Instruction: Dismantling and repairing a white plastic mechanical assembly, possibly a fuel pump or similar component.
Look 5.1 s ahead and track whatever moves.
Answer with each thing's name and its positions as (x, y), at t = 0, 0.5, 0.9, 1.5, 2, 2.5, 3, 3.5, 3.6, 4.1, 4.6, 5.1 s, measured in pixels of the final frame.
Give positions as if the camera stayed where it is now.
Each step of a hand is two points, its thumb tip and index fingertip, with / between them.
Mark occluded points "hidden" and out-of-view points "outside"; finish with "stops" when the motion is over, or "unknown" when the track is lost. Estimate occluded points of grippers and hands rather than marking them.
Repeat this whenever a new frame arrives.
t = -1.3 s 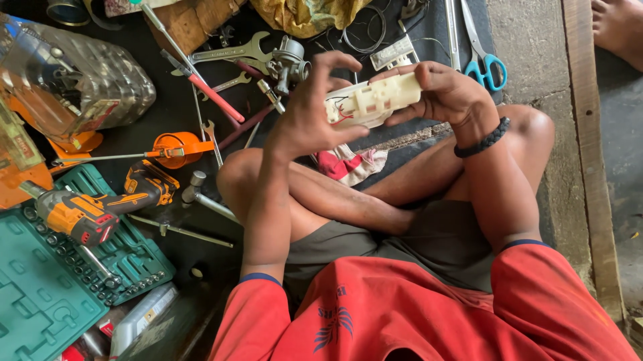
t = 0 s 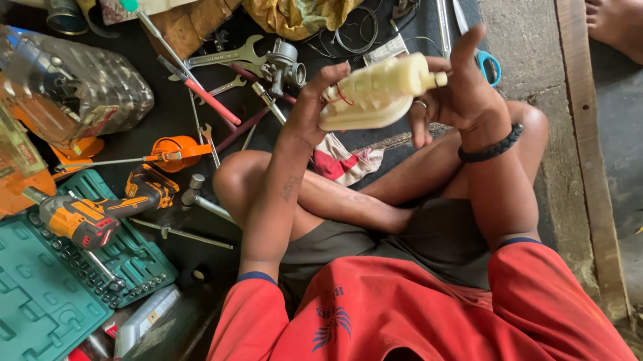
white plastic fuel pump assembly: (376, 92) (367, 90) (374, 104) (374, 122) (375, 126) (376, 124) (401, 80) (352, 59) (359, 61) (363, 65) (370, 74) (368, 74)
left hand: (339, 67)/(351, 80) (327, 66)/(340, 85) (342, 88)/(341, 105) (364, 124)/(353, 120) (365, 128)/(353, 122) (366, 126)/(354, 122) (371, 91)/(379, 106) (318, 70)/(346, 85) (324, 73)/(346, 86) (353, 94)/(339, 64) (380, 105)/(339, 74) (379, 105)/(336, 73)
right hand: (488, 30)/(398, 80) (459, 54)/(401, 39) (429, 82)/(381, 75) (429, 117)/(384, 102) (427, 120)/(380, 98) (423, 115)/(378, 83) (507, 24)/(408, 17) outside outside outside outside outside

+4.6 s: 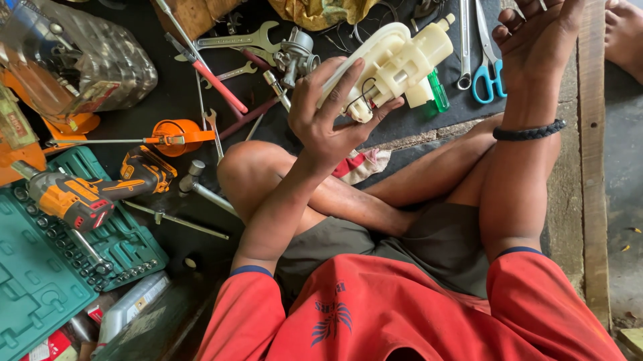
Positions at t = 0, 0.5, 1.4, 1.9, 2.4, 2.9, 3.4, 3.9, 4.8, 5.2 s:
white plastic fuel pump assembly: (390, 66) (388, 65) (371, 64) (371, 68) (308, 70) (321, 56) (332, 66) (373, 91) (390, 96) (385, 95)
flat white plastic bracket: (410, 47) (410, 47) (410, 47) (410, 47) (410, 47) (398, 55) (393, 63) (467, 21) (464, 73) (461, 78)
left hand: (395, 99)/(360, 62) (395, 99)/(357, 61) (354, 86)/(342, 55) (356, 92)/(343, 61) (275, 71)/(348, 74) (282, 75)/(348, 50) (335, 64)/(344, 46) (389, 95)/(378, 80) (410, 112)/(382, 80) (407, 110)/(378, 75)
right hand: outside outside/(534, 0) outside outside (403, 61)/(421, 42) (385, 63)/(418, 37) (397, 54)/(404, 46) (472, 25)/outside (459, 64)/(469, 53) (459, 75)/(459, 59)

